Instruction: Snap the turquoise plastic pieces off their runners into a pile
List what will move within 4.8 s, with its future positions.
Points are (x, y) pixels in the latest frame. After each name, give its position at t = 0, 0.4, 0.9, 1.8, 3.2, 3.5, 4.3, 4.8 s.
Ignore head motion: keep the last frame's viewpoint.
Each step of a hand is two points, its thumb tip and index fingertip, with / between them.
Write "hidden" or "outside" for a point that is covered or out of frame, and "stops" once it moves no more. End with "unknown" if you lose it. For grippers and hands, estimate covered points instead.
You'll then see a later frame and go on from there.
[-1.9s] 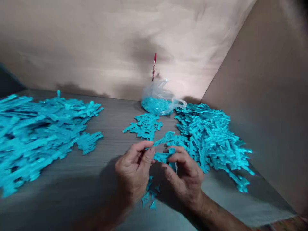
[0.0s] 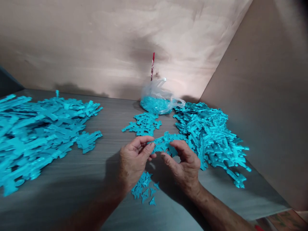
turquoise plastic runner piece: (163, 144) (163, 144) (162, 142) (162, 141) (161, 150) (159, 154) (154, 155) (156, 150)
left hand: (156, 143)/(153, 140) (156, 144)/(155, 141) (155, 141)/(152, 138) (154, 140)/(150, 138) (153, 149)/(155, 147) (145, 144)/(145, 147) (138, 141)/(140, 133) (150, 148)/(152, 147)
right hand: (165, 154)/(171, 146) (167, 153)/(168, 149) (171, 154)/(175, 145) (169, 152)/(175, 144) (165, 155)/(165, 154) (166, 159)/(167, 161) (158, 160)/(159, 161) (160, 159)/(160, 157)

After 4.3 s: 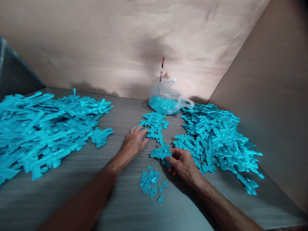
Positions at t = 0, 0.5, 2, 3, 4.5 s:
turquoise plastic runner piece: (161, 153) (163, 149) (156, 143) stops
left hand: (146, 138)/(148, 131) (158, 146)/(160, 145) (152, 141)/(152, 136) (142, 127)/(145, 122) (145, 144)/(148, 143)
right hand: (166, 158)/(166, 159) (168, 157)/(168, 156) (172, 154)/(171, 149) (190, 197)/(183, 192) (192, 200)/(183, 196)

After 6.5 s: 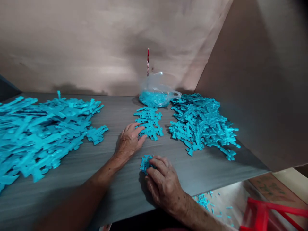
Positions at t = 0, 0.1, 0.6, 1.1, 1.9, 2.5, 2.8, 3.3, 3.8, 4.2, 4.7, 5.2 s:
turquoise plastic runner piece: hidden hidden hidden (180, 129) (179, 127) (185, 121) (175, 126) (159, 140) (157, 143) (156, 142) (154, 143) (153, 150)
left hand: (144, 135)/(144, 130) (143, 136)/(143, 131) (145, 141)/(147, 138) (157, 143)/(159, 141) (152, 143)/(155, 142) (154, 145)/(157, 145) (154, 143)/(157, 142) (154, 140)/(152, 148) (156, 140)/(152, 148) (156, 140)/(153, 144) (154, 136)/(155, 141) (155, 140)/(155, 141)
right hand: (150, 177)/(145, 174) (151, 179)/(146, 177) (192, 165)/(189, 164) (190, 139)/(186, 136) (186, 119)/(186, 121) (194, 115)/(192, 116) (182, 119)/(182, 121) (165, 136)/(163, 135) (162, 139)/(161, 141) (163, 135)/(159, 139) (162, 143)/(160, 144) (155, 141)/(155, 140)

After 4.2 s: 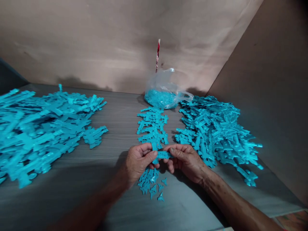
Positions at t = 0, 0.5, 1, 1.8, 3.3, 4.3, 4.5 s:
turquoise plastic runner piece: (161, 156) (158, 157) (156, 166) (158, 145) (154, 146) (160, 153) (160, 153)
left hand: (160, 152)/(156, 156) (158, 148)/(159, 152) (160, 153)/(159, 153) (158, 151)/(156, 152) (150, 148)/(148, 142) (154, 154)/(156, 150) (156, 158)/(160, 155)
right hand: (170, 149)/(164, 152) (168, 160)/(165, 158) (160, 157)/(159, 152) (165, 157)/(169, 155) (163, 159)/(163, 154) (166, 153)/(168, 151) (165, 155)/(168, 152)

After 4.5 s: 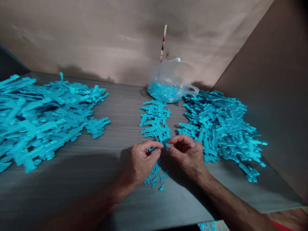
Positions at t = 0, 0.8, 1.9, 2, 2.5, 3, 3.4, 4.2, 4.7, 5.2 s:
turquoise plastic runner piece: (163, 145) (162, 143) (161, 146) (160, 147) (159, 147) (158, 148) (158, 149) (163, 147) (164, 133) (162, 119)
left hand: (158, 150)/(162, 148) (159, 146)/(161, 150) (162, 151)/(163, 144) (162, 151)/(161, 144) (159, 149)/(159, 145) (159, 149)/(161, 146) (158, 149)/(160, 147) (159, 149)/(161, 147) (162, 138)/(163, 132) (161, 120)/(161, 119)
right hand: (168, 147)/(171, 145) (169, 149)/(166, 145) (167, 148)/(168, 149) (166, 148)/(168, 148) (167, 149)/(167, 150) (169, 148)/(169, 152) (168, 150)/(169, 153) (168, 150)/(175, 141) (167, 138)/(169, 132) (164, 123)/(165, 118)

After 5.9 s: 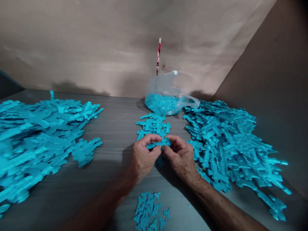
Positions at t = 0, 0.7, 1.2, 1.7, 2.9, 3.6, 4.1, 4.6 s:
turquoise plastic runner piece: (160, 143) (157, 139) (157, 133) hidden hidden hidden hidden hidden
turquoise plastic runner piece: hidden hidden (190, 150) (188, 150) (185, 157) (173, 172) (167, 172) (167, 170)
left hand: (159, 146)/(161, 141) (159, 144)/(154, 129) (164, 144)/(163, 128) (158, 144)/(159, 143) (156, 182)/(160, 185) (153, 186)/(157, 191) (160, 170)/(163, 169) (159, 161)/(164, 156)
right hand: (164, 147)/(163, 140) (170, 143)/(171, 135) (157, 186)/(157, 185) (182, 149)/(182, 141) (186, 141)/(192, 143) (171, 164)/(169, 157) (170, 164)/(170, 165) (171, 169)/(171, 171)

